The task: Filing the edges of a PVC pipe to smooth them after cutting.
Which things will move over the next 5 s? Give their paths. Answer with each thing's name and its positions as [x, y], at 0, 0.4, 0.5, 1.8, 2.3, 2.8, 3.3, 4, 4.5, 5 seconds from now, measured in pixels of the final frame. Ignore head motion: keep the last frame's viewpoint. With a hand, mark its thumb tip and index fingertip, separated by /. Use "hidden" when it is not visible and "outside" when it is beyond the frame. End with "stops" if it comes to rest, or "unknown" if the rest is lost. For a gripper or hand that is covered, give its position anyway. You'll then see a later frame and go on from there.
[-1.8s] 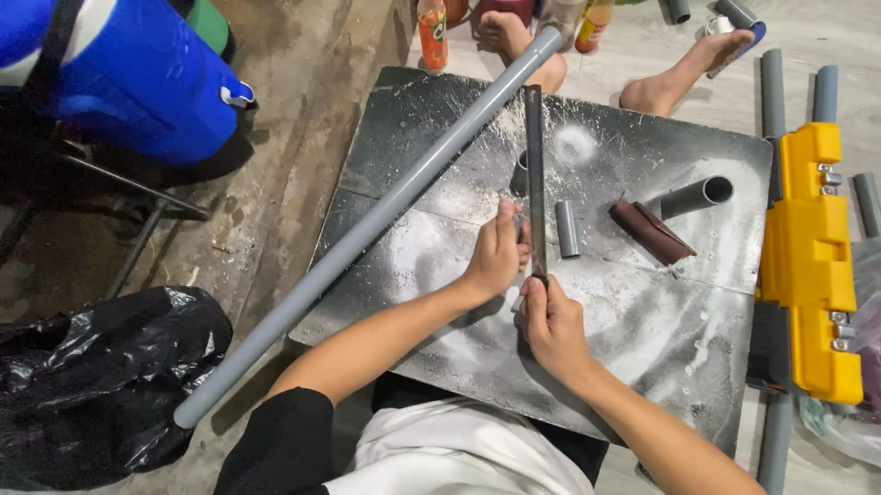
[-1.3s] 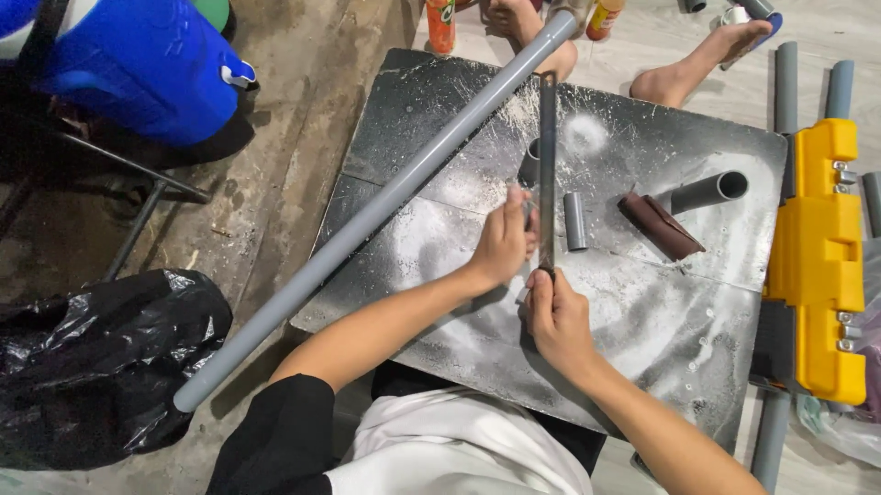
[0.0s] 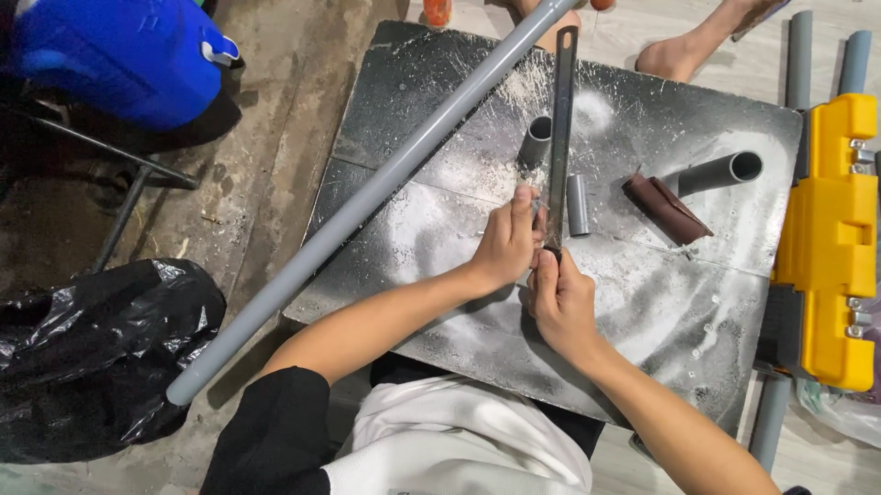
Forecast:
long flat metal file: [560, 148] [548, 159] [562, 148] [548, 157] [558, 147] [560, 143] [559, 149] [545, 162] [549, 160] [569, 148]
small gray PVC pipe piece: [534, 212] [526, 197] [536, 214] [528, 198] [534, 204] [534, 208] [537, 208] [525, 194] [527, 199] [540, 211]
left hand: [522, 184]/[547, 223] [512, 177]/[541, 213] [522, 189]/[549, 226] [513, 170]/[542, 215] [520, 175]/[547, 217] [524, 184]/[542, 225] [525, 182]/[548, 226] [510, 170]/[537, 208] [513, 173]/[542, 212] [531, 184]/[548, 231]

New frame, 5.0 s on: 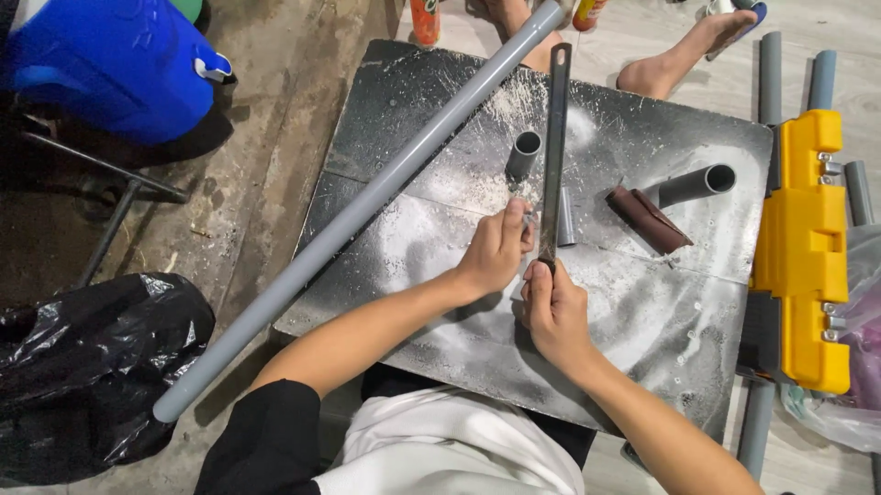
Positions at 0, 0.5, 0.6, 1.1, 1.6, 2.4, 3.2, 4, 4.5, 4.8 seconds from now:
long flat metal file: [553, 162] [547, 169] [555, 166] [547, 164] [537, 172] [531, 174] [528, 178] [523, 179] [533, 172] [530, 174]
small gray PVC pipe piece: [527, 223] [527, 232] [526, 226] [525, 226] [518, 214] [513, 212] stops
left hand: [518, 197]/[535, 242] [514, 211]/[535, 256] [516, 202]/[531, 246] [511, 196]/[529, 249] [501, 181]/[527, 232] [492, 181]/[525, 224] [489, 181]/[519, 222] [484, 178]/[518, 215] [493, 184]/[527, 226] [492, 182]/[521, 225]
right hand: [543, 264]/[523, 284] [540, 266]/[524, 283] [543, 265]/[524, 285] [543, 263]/[526, 283] [532, 269]/[516, 288] [533, 272]/[516, 291] stops

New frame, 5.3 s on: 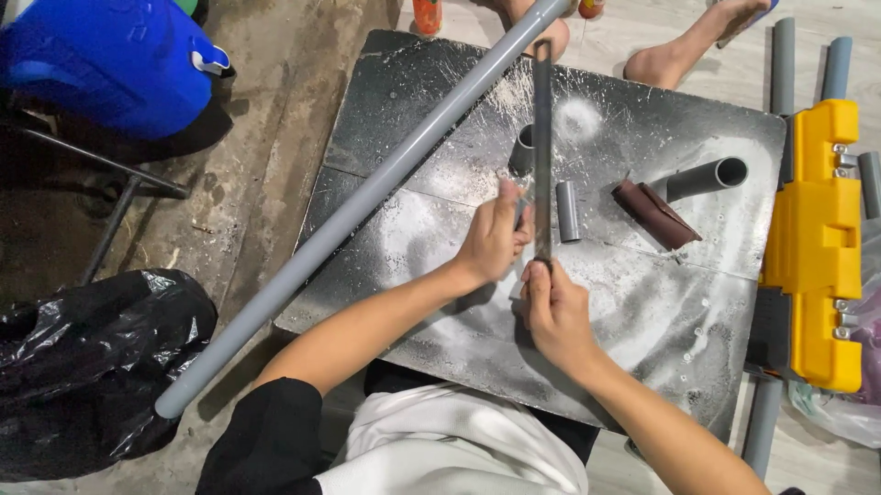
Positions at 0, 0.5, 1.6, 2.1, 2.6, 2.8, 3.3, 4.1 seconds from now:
long flat metal file: [542, 161] [552, 154] [557, 150] [547, 157] [547, 156] [549, 156] [545, 157] [556, 154]
small gray PVC pipe piece: [519, 210] [526, 217] [523, 218] [521, 218] [520, 219] [520, 219] [519, 216] [530, 227]
left hand: [503, 183]/[526, 235] [512, 195]/[529, 249] [505, 189]/[532, 236] [505, 190]/[529, 233] [504, 190]/[528, 232] [505, 189]/[530, 232] [503, 191]/[527, 233] [516, 205]/[533, 254]

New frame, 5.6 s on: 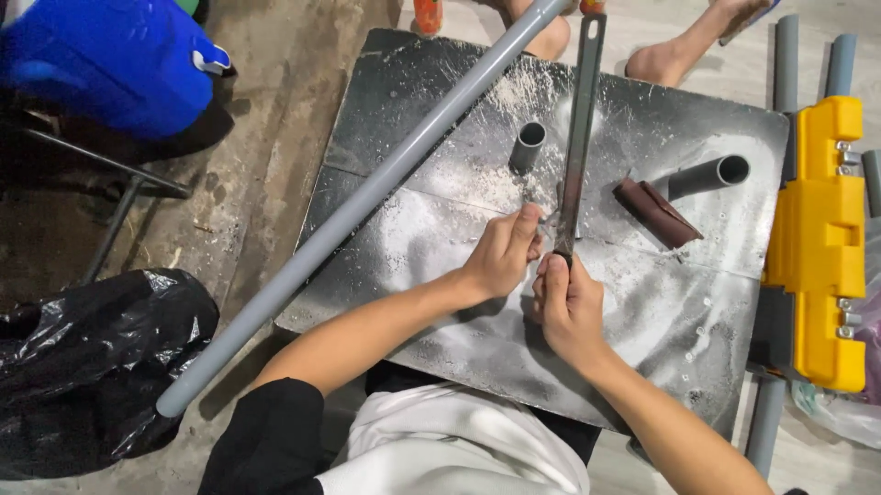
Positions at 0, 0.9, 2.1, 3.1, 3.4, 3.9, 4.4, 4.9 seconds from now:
long flat metal file: [577, 144] [568, 144] [572, 145] [575, 146] [587, 145] [571, 149] [604, 145] [572, 147]
small gray PVC pipe piece: [540, 226] [536, 227] [538, 228] [543, 234] [550, 240] [537, 222] [537, 227] [538, 230]
right hand: [561, 255]/[535, 276] [563, 252]/[537, 266] [569, 252]/[545, 268] [565, 256]/[540, 274] [567, 254]/[545, 274] [557, 260]/[535, 280] [579, 258]/[552, 274] [560, 257]/[538, 276]

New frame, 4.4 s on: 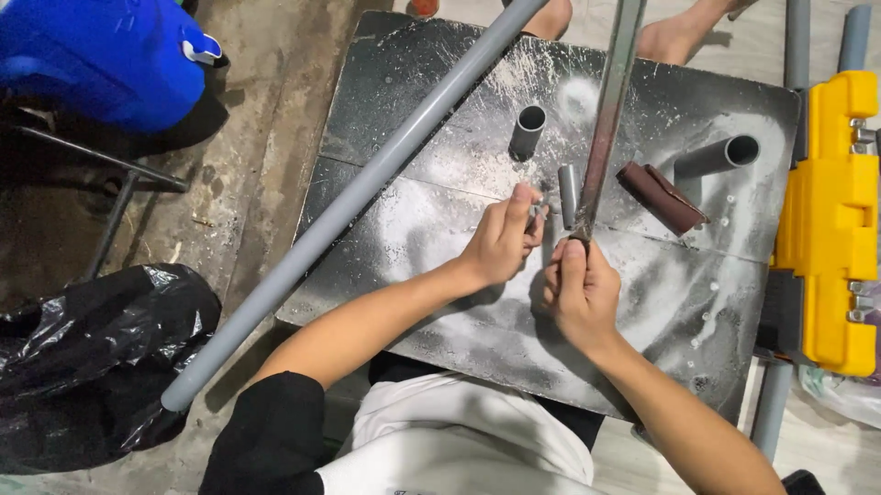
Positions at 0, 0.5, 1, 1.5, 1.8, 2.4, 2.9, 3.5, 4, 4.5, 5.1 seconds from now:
long flat metal file: [604, 124] [570, 128] [575, 127] [594, 120] [597, 121] [560, 131] [559, 131] [556, 132] [593, 122] [567, 125] [551, 132]
small gray PVC pipe piece: [535, 213] [537, 216] [541, 223] [553, 229] [538, 209] [528, 206] [528, 206] [528, 209] [551, 235] [530, 206] [523, 206]
left hand: [518, 183]/[539, 234] [520, 188]/[541, 233] [526, 197]/[546, 241] [545, 205]/[551, 252] [522, 186]/[542, 232] [515, 180]/[537, 222] [515, 178]/[535, 222] [514, 179]/[539, 219] [545, 213]/[549, 257] [516, 180]/[535, 229] [511, 176]/[530, 227]
right hand: [580, 243]/[552, 260] [560, 243]/[538, 263] [562, 242]/[537, 262] [576, 238]/[550, 258] [575, 239]/[549, 259] [557, 245]/[533, 266] [556, 244]/[534, 265] [553, 245]/[531, 266] [570, 241]/[543, 261] [561, 242]/[539, 264] [553, 244]/[531, 265]

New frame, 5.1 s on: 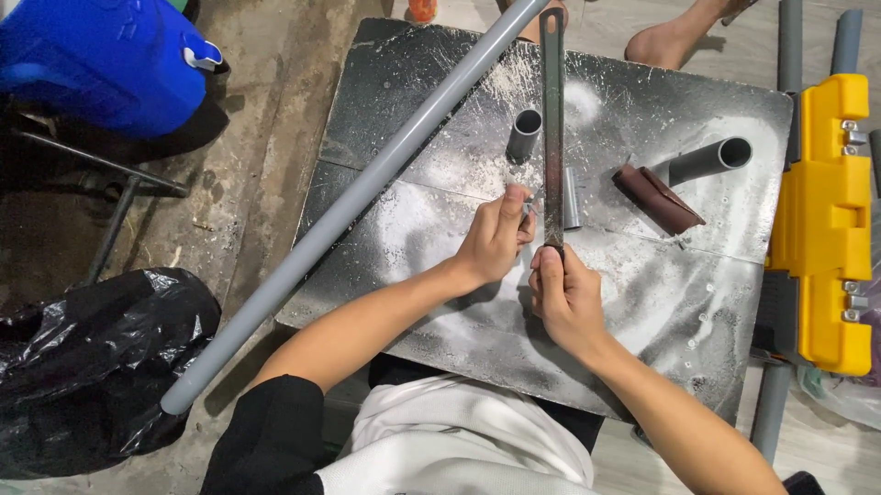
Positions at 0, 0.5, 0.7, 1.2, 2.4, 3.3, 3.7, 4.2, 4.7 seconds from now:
long flat metal file: [552, 139] [554, 140] [551, 141] [573, 135] [552, 141] [551, 142] [543, 145] [565, 136] [563, 137]
left hand: [513, 181]/[531, 231] [511, 180]/[531, 229] [508, 182]/[532, 228] [526, 199]/[546, 237] [510, 186]/[532, 232] [511, 187]/[535, 234] [517, 197]/[535, 244] stops

